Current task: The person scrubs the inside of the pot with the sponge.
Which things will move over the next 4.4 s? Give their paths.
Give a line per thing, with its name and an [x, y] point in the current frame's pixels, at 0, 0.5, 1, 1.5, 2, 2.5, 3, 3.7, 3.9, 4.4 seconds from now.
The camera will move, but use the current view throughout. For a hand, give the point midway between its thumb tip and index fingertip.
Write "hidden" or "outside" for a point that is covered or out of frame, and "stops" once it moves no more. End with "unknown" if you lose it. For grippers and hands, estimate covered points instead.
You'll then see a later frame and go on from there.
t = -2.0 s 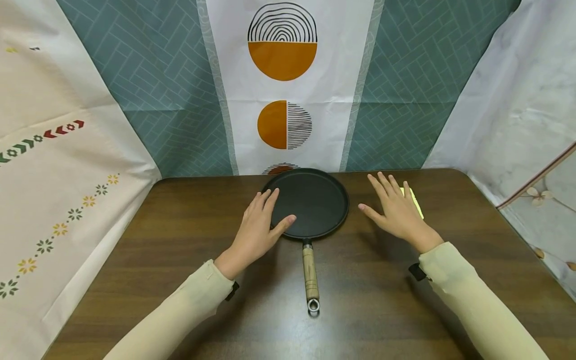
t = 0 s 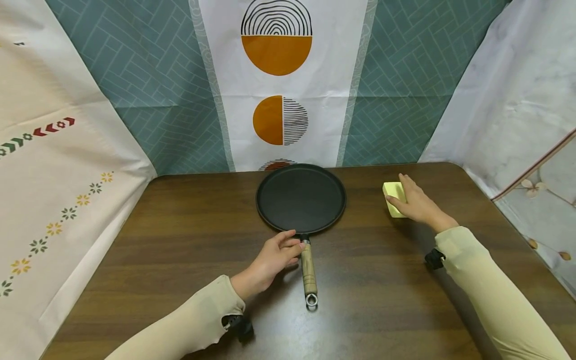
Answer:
yellow sponge: [396, 198] [396, 198] [396, 198] [397, 198] [395, 196] [387, 190] [374, 186] [358, 184] [353, 184] [339, 185]
left hand: [297, 238] [299, 249] [301, 254] stops
right hand: [392, 185] [391, 191] [392, 194] [391, 197] [391, 195] [384, 188] [371, 184] [356, 184] [351, 183] [337, 184]

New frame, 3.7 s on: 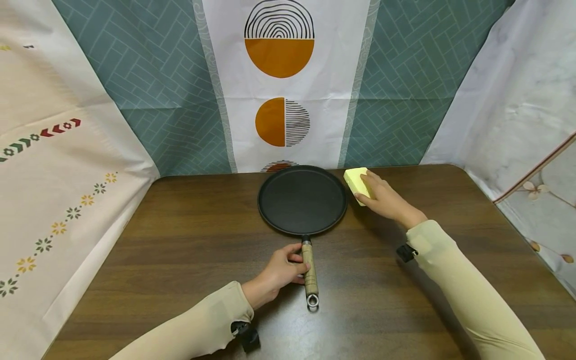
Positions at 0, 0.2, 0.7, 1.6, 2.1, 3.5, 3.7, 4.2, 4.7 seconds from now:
yellow sponge: [359, 185] [355, 184] [341, 186] [318, 192] [307, 197] [298, 209] [296, 210] [291, 210] [287, 210]
right hand: [358, 185] [353, 185] [339, 185] [314, 193] [304, 198] [296, 215] unknown

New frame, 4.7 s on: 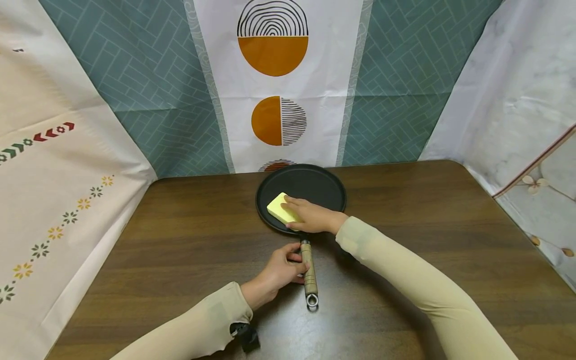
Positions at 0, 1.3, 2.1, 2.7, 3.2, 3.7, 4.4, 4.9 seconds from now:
yellow sponge: [284, 210] [275, 205] [273, 198] [274, 192] [277, 188] [284, 185] [298, 180] [303, 180]
right hand: [281, 215] [269, 208] [268, 201] [269, 194] [272, 190] [278, 185] [293, 181] unknown

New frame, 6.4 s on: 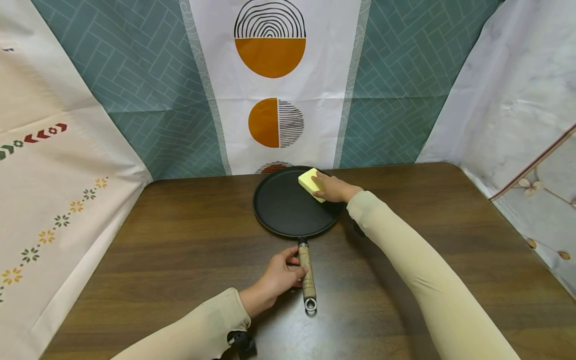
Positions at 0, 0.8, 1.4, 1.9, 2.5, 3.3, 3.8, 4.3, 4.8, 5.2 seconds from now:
yellow sponge: [313, 185] [317, 191] [317, 196] [315, 202] [312, 207] [304, 211] [296, 213] [288, 214] [282, 213] [276, 211]
right hand: [310, 185] [313, 192] [313, 198] [312, 204] [309, 211] [300, 216] [292, 219] [284, 220] [277, 219] [270, 217]

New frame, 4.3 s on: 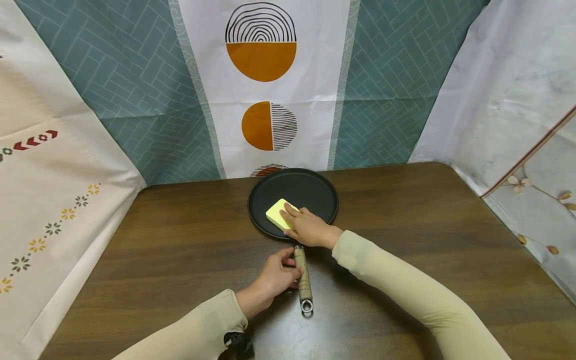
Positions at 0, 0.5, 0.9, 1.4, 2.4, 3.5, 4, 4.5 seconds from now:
yellow sponge: [283, 216] [276, 215] [271, 214] [266, 209] [283, 197] [334, 184] [354, 185] [364, 191]
right hand: [279, 223] [272, 221] [265, 219] [259, 214] [277, 199] [330, 182] [349, 184] [359, 189]

